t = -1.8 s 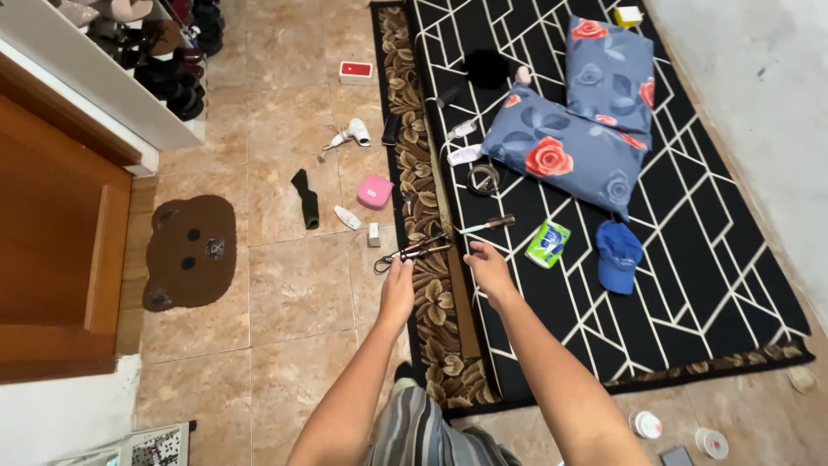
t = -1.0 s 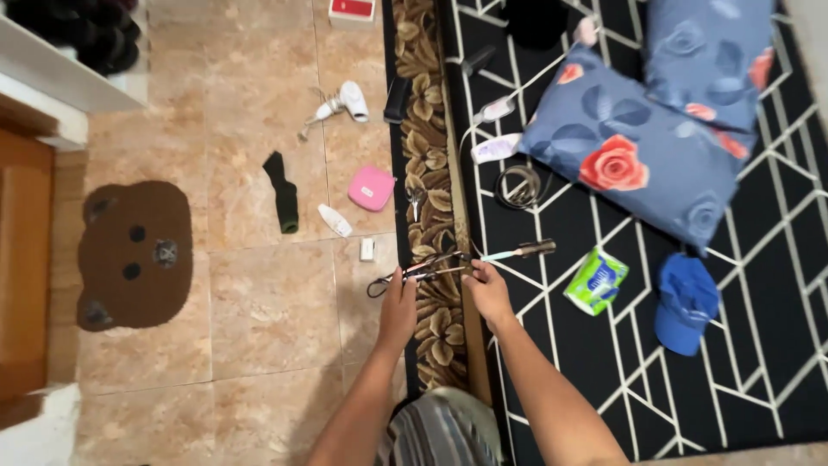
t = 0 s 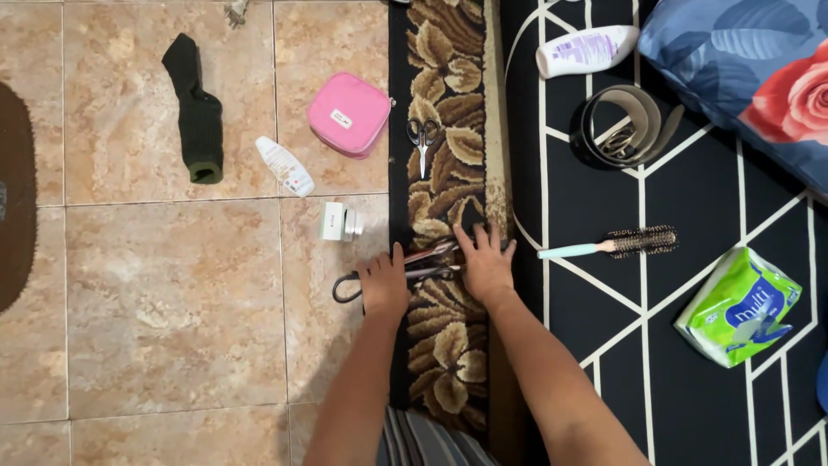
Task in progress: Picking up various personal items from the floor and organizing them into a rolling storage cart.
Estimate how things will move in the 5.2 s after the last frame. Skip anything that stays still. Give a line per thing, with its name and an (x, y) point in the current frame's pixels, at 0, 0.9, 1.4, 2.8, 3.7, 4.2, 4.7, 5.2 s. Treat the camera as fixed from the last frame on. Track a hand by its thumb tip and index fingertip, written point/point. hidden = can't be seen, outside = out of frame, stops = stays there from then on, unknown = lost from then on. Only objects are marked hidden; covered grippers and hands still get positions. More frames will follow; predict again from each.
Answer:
rose-gold hair straightener with black cord: (424, 263) (410, 344) outside outside outside outside outside outside
left hand: (396, 279)/(394, 243) (359, 369)/(357, 333) outside outside outside outside outside outside
right hand: (469, 270)/(457, 225) (480, 332)/(475, 304) outside/(462, 463) outside outside outside outside unknown

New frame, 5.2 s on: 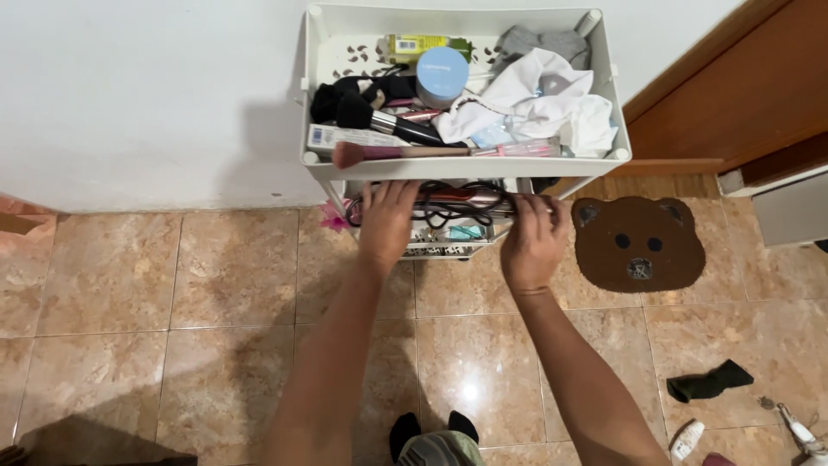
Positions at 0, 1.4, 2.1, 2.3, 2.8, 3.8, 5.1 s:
left hand: (400, 205)/(417, 177) (415, 227)/(400, 177) (465, 247)/(444, 207) (495, 265)/(476, 225) (634, 336)/(625, 292) outside outside
right hand: (523, 215)/(520, 196) (485, 225)/(508, 185) (511, 273)/(538, 234) (542, 295)/(575, 259) (663, 388)/(719, 372) outside outside

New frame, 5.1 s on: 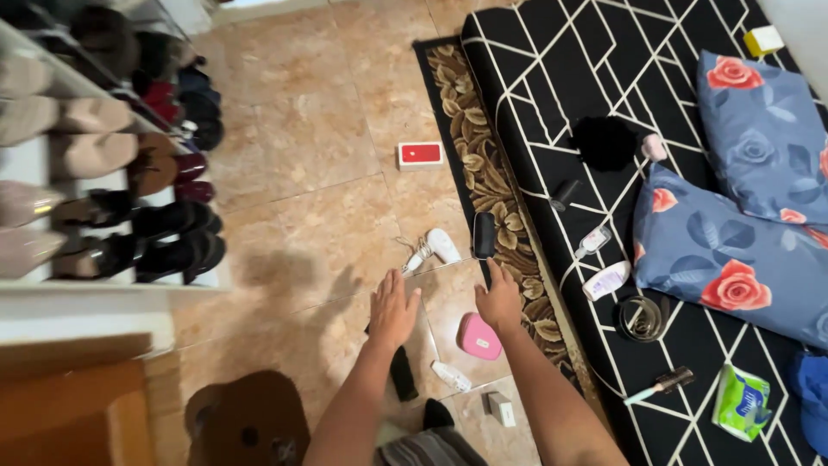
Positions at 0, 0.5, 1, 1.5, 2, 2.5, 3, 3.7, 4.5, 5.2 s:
white hair dryer with wrapped cord: (433, 247) (433, 247) (433, 247) (425, 232) (424, 238) (406, 251) (391, 292) (314, 463) outside outside
left hand: (418, 290)/(395, 268) (424, 238)/(408, 221) (421, 249)/(404, 226) (404, 252)/(401, 226) (401, 262)/(396, 239) (379, 292)/(372, 269) (369, 352)/(357, 327) outside outside outside
right hand: (477, 287)/(491, 258) (454, 240)/(463, 215) (438, 240)/(451, 213) (432, 241)/(445, 220) (432, 249)/(450, 226) (422, 274)/(439, 239) (422, 320)/(436, 273) outside/(338, 439) outside outside

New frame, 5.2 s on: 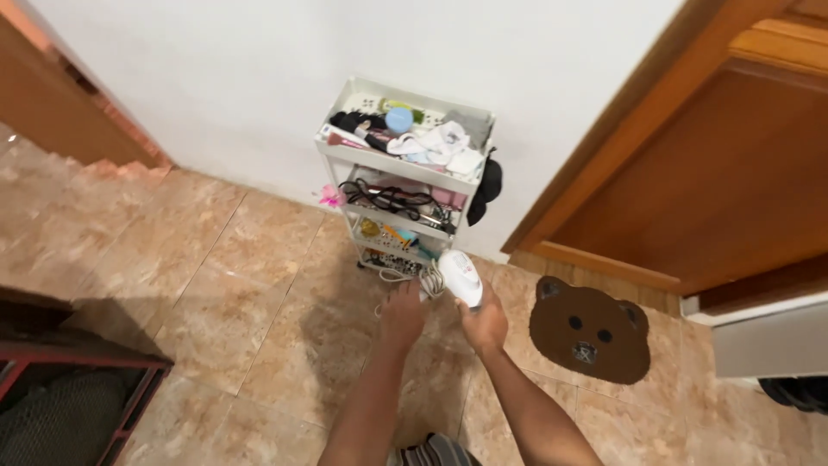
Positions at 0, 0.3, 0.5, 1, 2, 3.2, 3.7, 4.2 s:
white hair dryer with wrapped cord: (450, 277) (427, 281) (418, 279) (414, 268) (417, 252) (426, 250) stops
left hand: (421, 303)/(415, 277) (394, 306)/(396, 281) (385, 298)/(391, 274) (380, 272)/(395, 258) (385, 252)/(391, 243) (391, 255)/(382, 241) (399, 254)/(388, 240) (401, 274)/(395, 262)
right hand: (458, 302)/(481, 277) (436, 306)/(455, 288) (424, 303)/(446, 287) (412, 294)/(436, 294) (424, 261)/(447, 257) (430, 268)/(447, 259) (431, 269)/(448, 259) (424, 286)/(444, 274)

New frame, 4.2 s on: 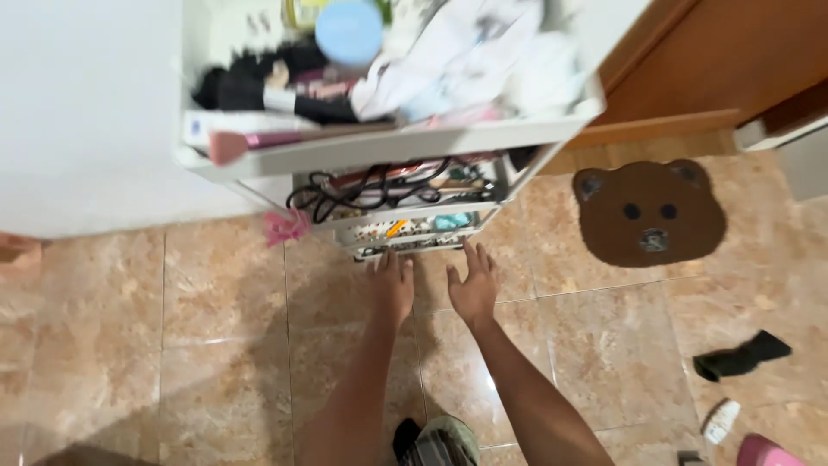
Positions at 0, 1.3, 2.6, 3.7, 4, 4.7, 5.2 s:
pink zippered pouch: (768, 453) (768, 453) (768, 453) (807, 441) (820, 443) outside outside
left hand: (408, 262)/(392, 249) (642, 445)/(633, 406) outside (788, 408)/(785, 406) (788, 407)/(787, 407) outside outside
right hand: (449, 268)/(467, 240) outside outside (776, 456)/(770, 456) (795, 464)/(794, 462) outside outside

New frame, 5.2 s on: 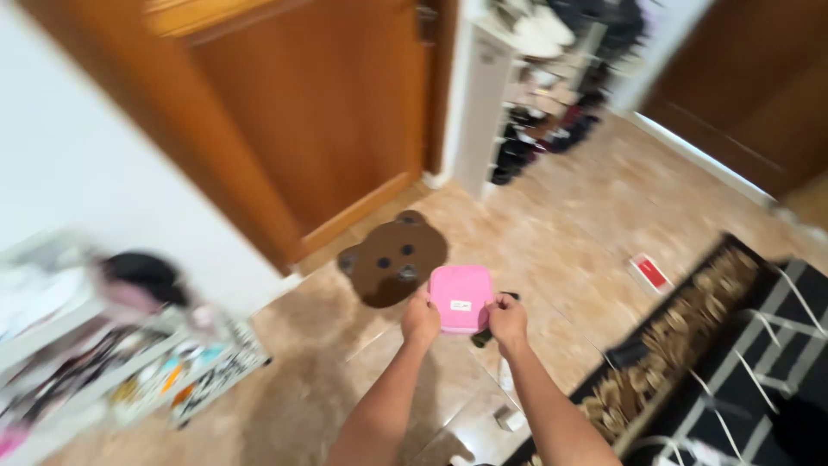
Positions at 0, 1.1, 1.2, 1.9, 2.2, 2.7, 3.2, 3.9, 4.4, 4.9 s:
pink zippered pouch: (461, 298) (68, 365) (32, 371) outside outside outside outside outside outside outside
crumpled white cloth: (32, 295) (32, 295) (32, 295) (32, 295) (32, 295) (32, 295) (32, 295) outside outside outside
left hand: (430, 303)/(429, 300) (29, 399)/(35, 397) outside outside outside outside outside outside outside outside
right hand: (488, 301)/(486, 303) (97, 340)/(102, 344) (63, 342)/(67, 347) outside outside outside outside (33, 312)/(24, 288) (3, 269)/outside (38, 290)/(44, 282)

